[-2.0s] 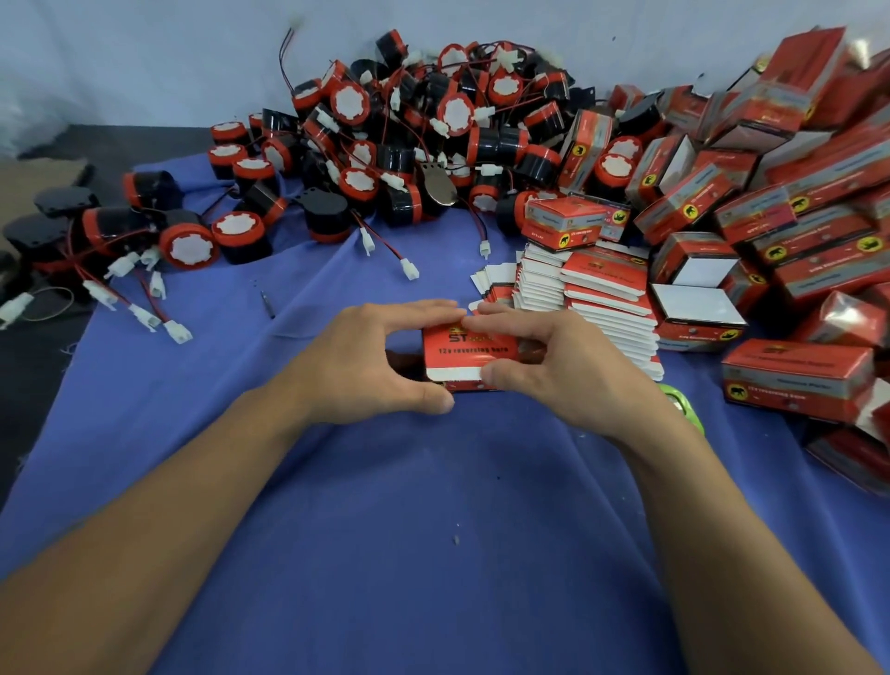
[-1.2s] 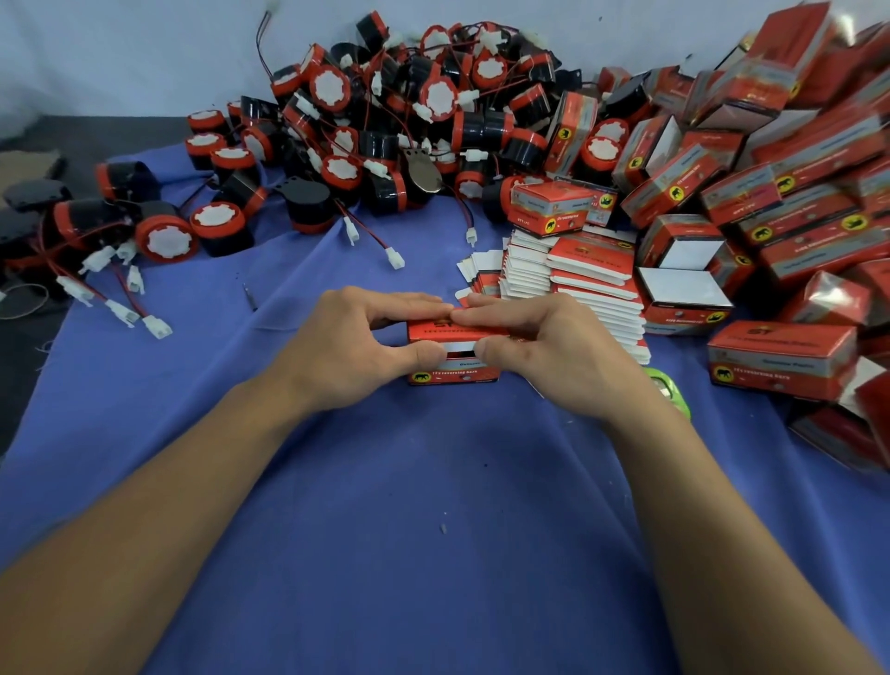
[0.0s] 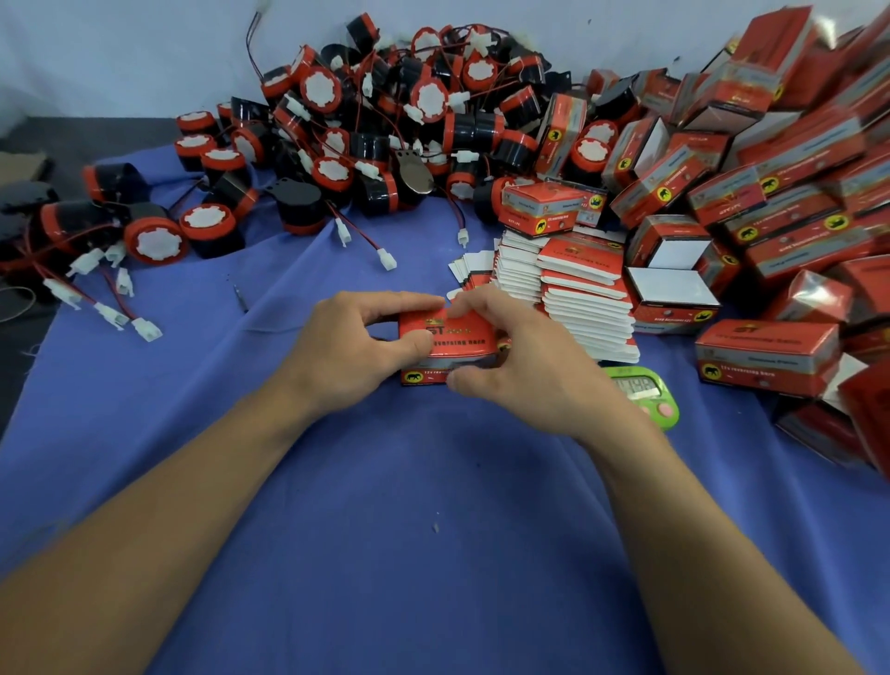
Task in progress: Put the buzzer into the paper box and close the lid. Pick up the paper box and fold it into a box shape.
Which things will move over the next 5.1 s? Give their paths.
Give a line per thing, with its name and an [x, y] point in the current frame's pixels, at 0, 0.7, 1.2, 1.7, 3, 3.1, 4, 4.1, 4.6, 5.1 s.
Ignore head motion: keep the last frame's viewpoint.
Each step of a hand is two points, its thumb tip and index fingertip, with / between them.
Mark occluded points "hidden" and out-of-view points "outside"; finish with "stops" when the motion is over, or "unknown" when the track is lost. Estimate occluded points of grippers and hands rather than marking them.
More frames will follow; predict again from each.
red paper box: [448, 345] [864, 42] stops
red paper box: hidden hidden [564, 223] [465, 236] [442, 286] [443, 285] [461, 328] [461, 320] [459, 324] [444, 313]
left hand: [431, 334]/[445, 297] [396, 298]/[414, 278] [401, 314]/[425, 291] [396, 289]/[420, 283] [392, 305]/[406, 278] [391, 301]/[406, 256] [485, 364]/[472, 254] [478, 355]/[456, 268] [467, 361]/[465, 265] [404, 313]/[438, 259]
right hand: [452, 376]/[451, 321] [574, 222]/[566, 207] [537, 240]/[553, 264] [554, 241]/[542, 278] [497, 287]/[483, 252] [498, 288]/[492, 246] [506, 303]/[472, 284] [500, 301]/[473, 282] [478, 295]/[472, 279] [528, 278]/[503, 252]

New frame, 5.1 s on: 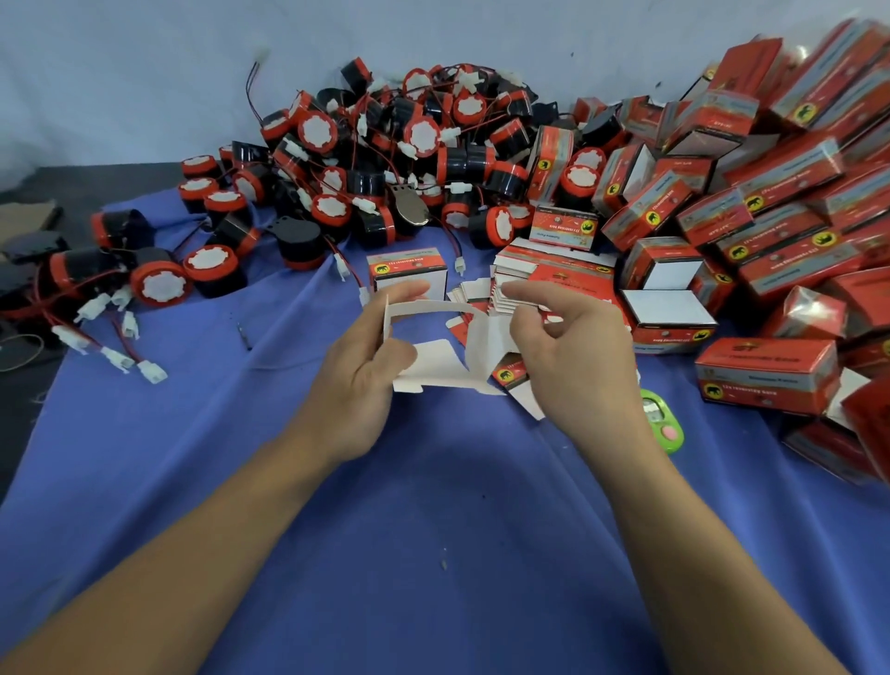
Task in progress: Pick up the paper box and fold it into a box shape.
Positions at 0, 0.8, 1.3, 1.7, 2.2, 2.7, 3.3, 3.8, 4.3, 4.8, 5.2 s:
red paper box: [442, 345] [427, 332] [417, 324] [421, 331] [422, 335] [434, 338] [435, 372] [433, 377] [432, 375] [421, 366] [420, 365]
left hand: [403, 348]/[435, 293] [388, 338]/[420, 326] [376, 290]/[423, 298] [389, 300]/[436, 306] [397, 324]/[426, 313] [370, 280]/[443, 288] [416, 380]/[445, 357] [394, 391]/[441, 374] [424, 381]/[453, 344] [398, 362]/[416, 290] [417, 375]/[435, 315]
right hand: [523, 308]/[498, 283] [460, 360]/[508, 326] [450, 328]/[498, 256] [460, 330]/[447, 332] [498, 289]/[437, 300] [452, 327]/[431, 303] [465, 380]/[430, 341] [429, 409]/[413, 328] [444, 367]/[427, 338] [442, 346]/[431, 327] [447, 356]/[433, 318]

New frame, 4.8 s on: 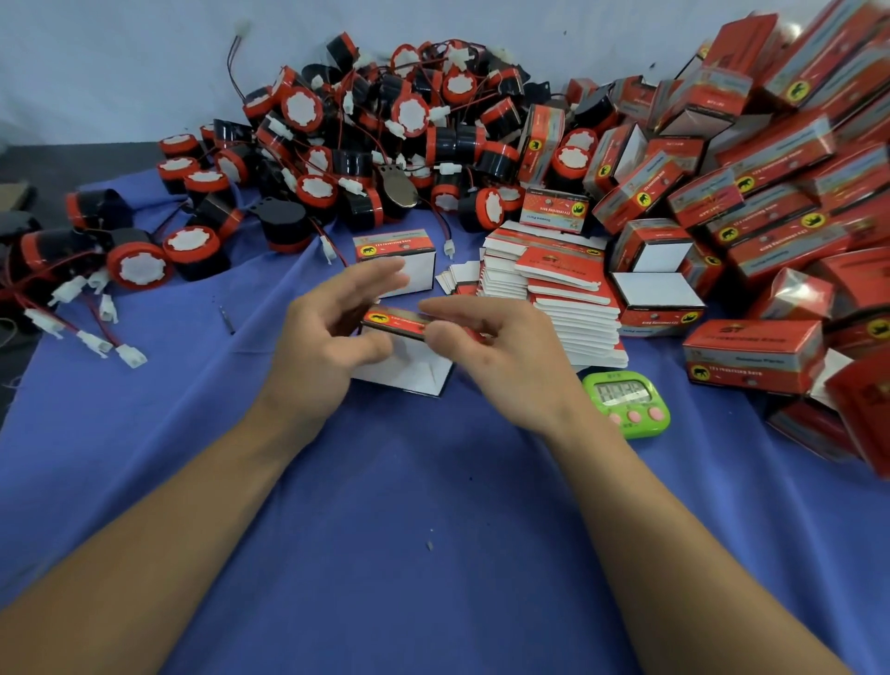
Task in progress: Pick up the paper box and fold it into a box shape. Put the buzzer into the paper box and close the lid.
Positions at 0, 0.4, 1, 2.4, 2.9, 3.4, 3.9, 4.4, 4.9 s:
red paper box: [409, 348] [408, 348] [398, 327] [379, 301] [380, 300] [380, 297] [388, 313] [398, 292] [408, 325]
red and black buzzer: [481, 209] [481, 209] [481, 209] [468, 213] [496, 176] [442, 366] [424, 267] [373, 335] [395, 332]
left hand: [385, 345]/[403, 271] [406, 358]/[423, 297] [407, 352]/[378, 237] [391, 358]/[375, 289] [393, 352]/[368, 290] [405, 348]/[373, 284] [406, 371]/[391, 297] [398, 381]/[410, 314] [393, 386]/[402, 321]
right hand: [430, 328]/[420, 308] [436, 338]/[421, 300] [431, 322]/[418, 296] [468, 222]/[477, 200] [493, 173]/[509, 145] [403, 376]/[442, 357] [392, 299]/[421, 209] [398, 350]/[374, 307] [473, 318]/[505, 282]

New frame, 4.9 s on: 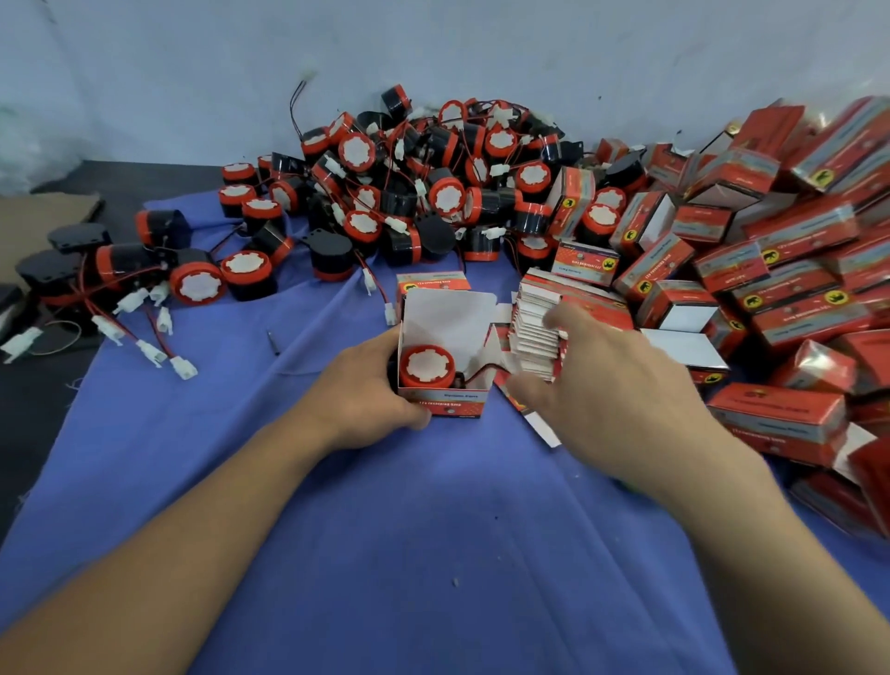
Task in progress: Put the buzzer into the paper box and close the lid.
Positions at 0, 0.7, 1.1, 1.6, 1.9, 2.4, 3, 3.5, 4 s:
red paper box: [445, 362] [439, 363] [442, 367] [443, 364] [443, 358] [448, 362] [446, 371] [445, 392] [447, 391]
left hand: [426, 420]/[439, 358] [430, 420]/[443, 354] [431, 421]/[441, 357] [432, 422]/[445, 355] [436, 421]/[446, 351] [436, 422]/[453, 352] [432, 363]/[445, 341] [424, 365]/[449, 360] [432, 411]/[451, 368]
right hand: [512, 364]/[543, 332] [463, 349]/[476, 363] [486, 363]/[477, 379] [484, 345]/[491, 353] [491, 353]/[474, 360] [465, 355]/[462, 336] [467, 364]/[459, 339] [467, 378]/[451, 354] [458, 420]/[448, 361]

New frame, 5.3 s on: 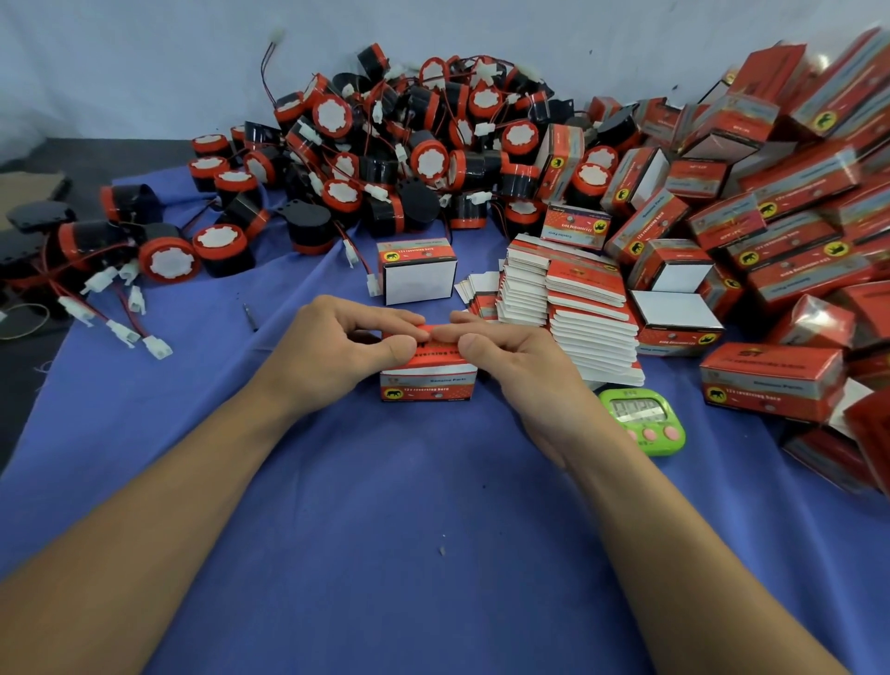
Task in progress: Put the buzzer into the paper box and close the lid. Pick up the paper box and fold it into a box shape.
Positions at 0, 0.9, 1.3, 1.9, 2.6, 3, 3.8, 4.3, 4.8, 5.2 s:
red paper box: [428, 370] [430, 368] [884, 51] hidden hidden hidden hidden hidden hidden hidden
red paper box: hidden hidden hidden [544, 253] [449, 339] [416, 319] [455, 325] [450, 327] [448, 333] [437, 341]
left hand: [415, 344]/[426, 331] [408, 302]/[434, 313] [389, 291]/[422, 336] [404, 320]/[421, 340] [395, 341]/[425, 342] [375, 310]/[407, 316] [421, 297]/[438, 243] [448, 332]/[438, 278] [412, 331]/[437, 294] [402, 338]/[428, 299]
right hand: [457, 340]/[430, 324] [432, 402]/[443, 334] [662, 162]/[660, 145] [564, 266]/[569, 283] [499, 315]/[495, 302] [406, 359]/[399, 299] [480, 311]/[498, 303] [490, 317]/[515, 300] [485, 330]/[504, 301] [465, 319]/[467, 297]

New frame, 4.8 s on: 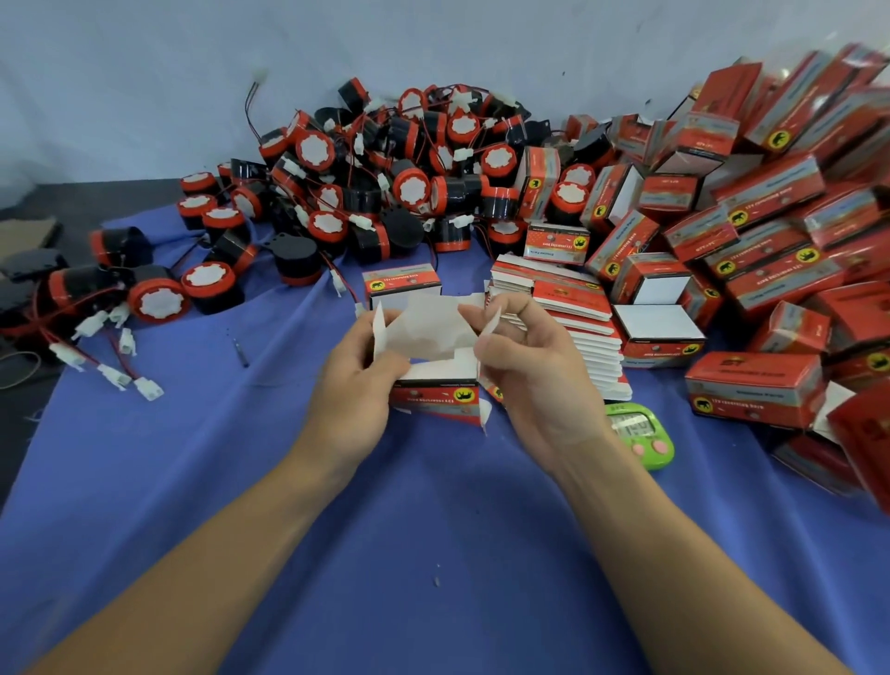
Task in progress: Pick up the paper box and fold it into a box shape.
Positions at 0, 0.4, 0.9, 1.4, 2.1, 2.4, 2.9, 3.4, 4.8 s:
red paper box: [434, 359] [423, 368] [439, 358] [429, 379] [436, 385] [443, 376] [432, 387] [420, 326] [405, 330]
left hand: [399, 359]/[422, 322] [389, 367]/[414, 326] [383, 320]/[421, 306] [397, 355]/[423, 342] [423, 376]/[436, 327] [411, 349]/[426, 324] [407, 335]/[436, 328] [408, 345]/[402, 308] [411, 385]/[381, 346]
right hand: [469, 355]/[486, 326] [448, 346]/[448, 325] [459, 350]/[473, 314] [454, 362]/[423, 352] [449, 373]/[449, 356] [473, 328]/[452, 320] [459, 323]/[423, 334] [461, 382]/[405, 288] [473, 207]/[499, 174]

